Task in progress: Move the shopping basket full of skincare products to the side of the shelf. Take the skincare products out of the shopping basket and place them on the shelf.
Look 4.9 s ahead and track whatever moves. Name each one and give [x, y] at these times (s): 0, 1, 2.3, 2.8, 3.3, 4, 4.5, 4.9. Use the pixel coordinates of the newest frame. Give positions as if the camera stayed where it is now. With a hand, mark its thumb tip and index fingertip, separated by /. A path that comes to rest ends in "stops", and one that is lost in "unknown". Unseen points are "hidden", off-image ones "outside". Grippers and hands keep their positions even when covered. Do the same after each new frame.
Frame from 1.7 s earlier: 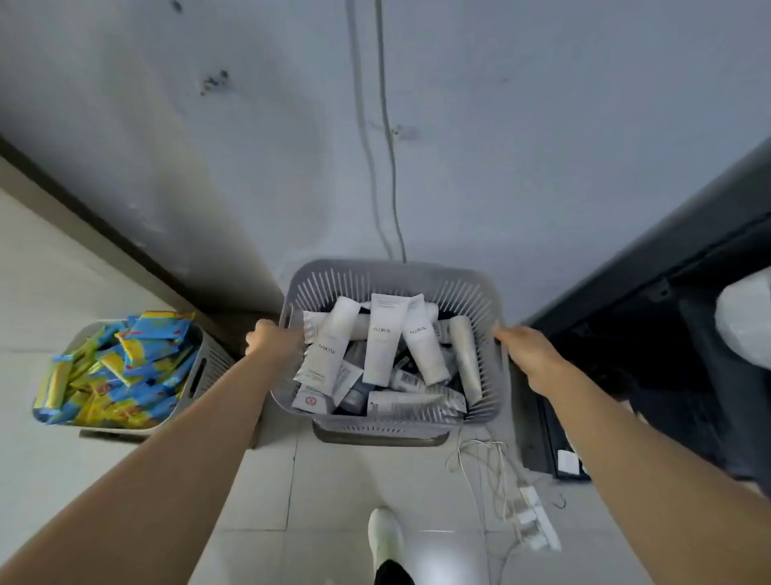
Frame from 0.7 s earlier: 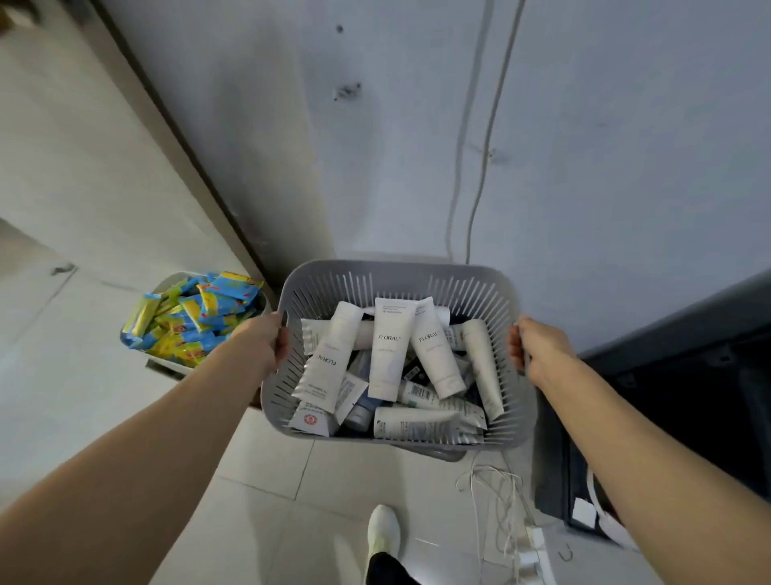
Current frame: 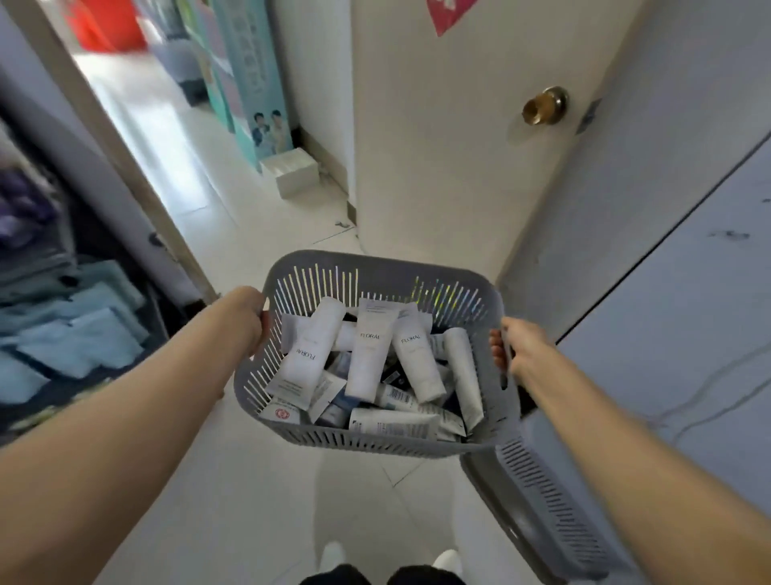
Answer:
gray plastic shopping basket: [378, 355] outside outside outside outside stops
large white Floral tube: [371, 350] [371, 350] [371, 350] [371, 350] [371, 350] outside outside hidden
large white Floral tube: [417, 355] [417, 355] [417, 355] [417, 355] [417, 355] outside outside hidden
left hand: [260, 313]/[262, 311] outside outside unknown
right hand: [500, 320]/[494, 331] outside outside outside outside outside outside unknown

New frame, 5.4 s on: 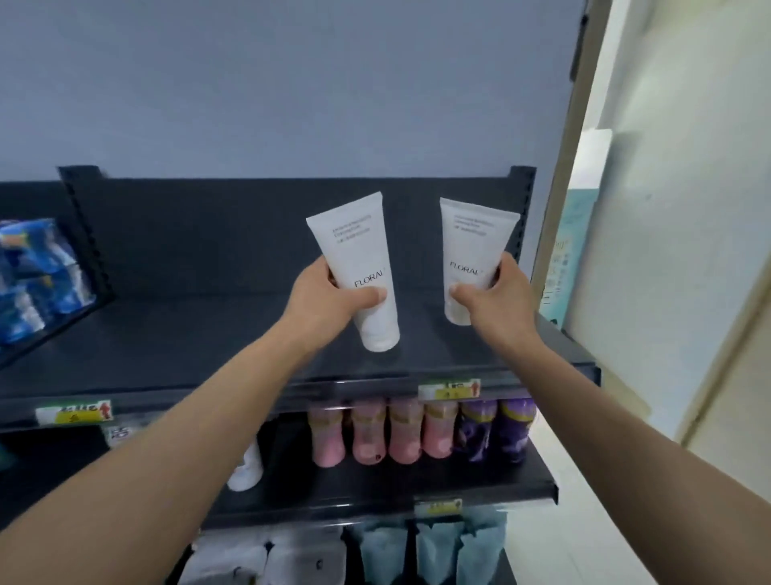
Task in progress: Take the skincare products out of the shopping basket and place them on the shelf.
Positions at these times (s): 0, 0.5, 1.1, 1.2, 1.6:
large white Floral tube: [361, 271] [433, 251] [446, 258] [446, 258] [458, 251]
large white Floral tube: [471, 261] [513, 251] [492, 257] [490, 257] [501, 249]
left hand: [382, 292]/[369, 264] [444, 263]/[438, 246] [455, 266]/[445, 251] [457, 269]/[445, 254] [448, 264]/[439, 250]
right hand: [454, 283]/[474, 260] [497, 270]/[515, 256] [478, 270]/[494, 261] [480, 271]/[495, 262] [496, 260]/[501, 242]

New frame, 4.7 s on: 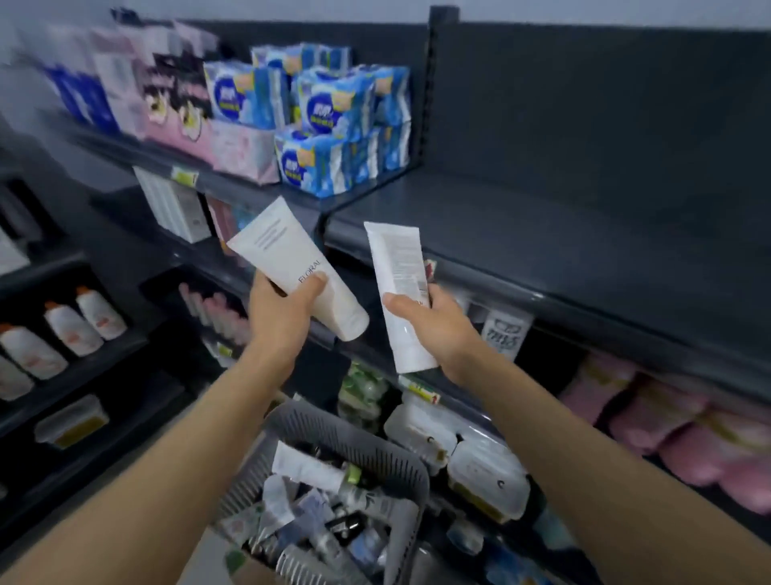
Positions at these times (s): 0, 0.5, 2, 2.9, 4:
large white Floral tube: [301, 269] outside outside stops
large white Floral tube: [402, 296] outside outside stops
left hand: [319, 273]/[297, 264] outside/[754, 162] outside [267, 490]/[264, 486] [253, 506]/[246, 501]
right hand: [385, 298]/[394, 291] outside outside [330, 462]/[330, 445] [316, 476]/[318, 454]

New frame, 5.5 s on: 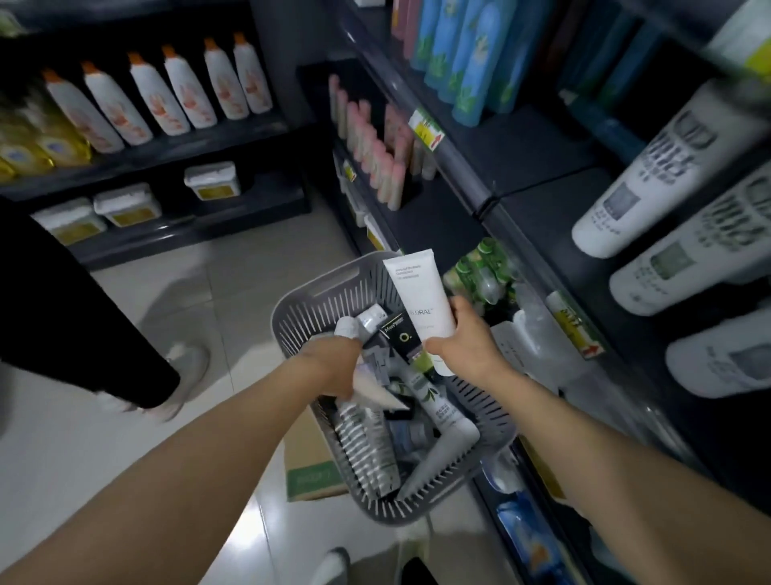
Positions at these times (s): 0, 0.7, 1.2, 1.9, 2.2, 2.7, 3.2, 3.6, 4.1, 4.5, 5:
large white Floral tube: [438, 458] [438, 458] [438, 458] [438, 458] [438, 458] [438, 458] [438, 458] [438, 458] [415, 482] [413, 477] [441, 368]
white tube with aloe print: [355, 440] [355, 440] [355, 440] [355, 440] [355, 440] [355, 440] [355, 440] [355, 440] [371, 455] [384, 452] [376, 354]
left hand: [346, 393]/[348, 360] outside unknown

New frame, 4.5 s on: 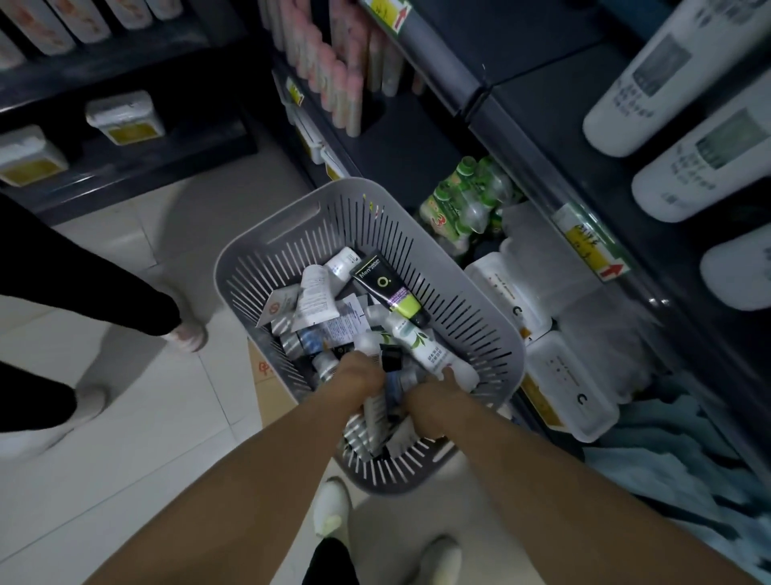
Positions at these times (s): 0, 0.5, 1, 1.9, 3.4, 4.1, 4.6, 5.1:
large white Floral tube: [410, 432] [438, 312] hidden hidden hidden hidden hidden hidden
white tube with aloe print: [375, 410] [354, 310] hidden hidden hidden hidden hidden hidden
white tube with green leaf print: [360, 419] [360, 419] [360, 419] [360, 419] [360, 419] [360, 419] [360, 419] [344, 407]
white tube with green leaf print: [430, 351] [430, 351] [430, 351] [430, 351] [430, 351] [430, 351] [430, 351] [412, 339]
left hand: [376, 381]/[368, 386] [366, 284]/[327, 261] unknown
right hand: [423, 416]/[408, 401] [438, 331]/[425, 304] unknown

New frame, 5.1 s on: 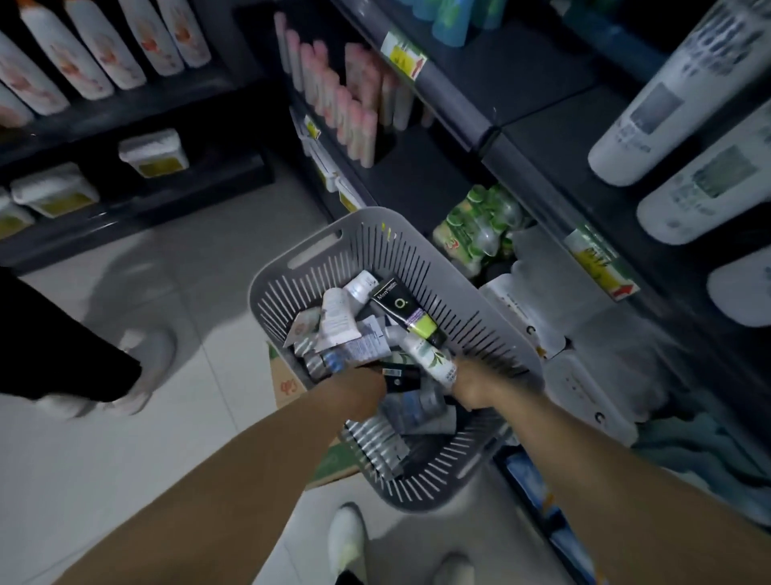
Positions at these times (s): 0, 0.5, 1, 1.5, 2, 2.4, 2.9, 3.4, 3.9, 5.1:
white tube with green leaf print: [367, 425] [372, 422] [406, 345] hidden hidden hidden hidden hidden hidden hidden
white tube with green leaf print: [430, 358] [433, 369] [447, 341] [692, 34] hidden hidden hidden hidden hidden hidden
left hand: [360, 400]/[367, 401] [359, 403]/[368, 404] [387, 369]/[397, 332] outside unknown
right hand: [441, 392]/[446, 369] [445, 391]/[457, 375] [472, 340]/[474, 333] outside unknown

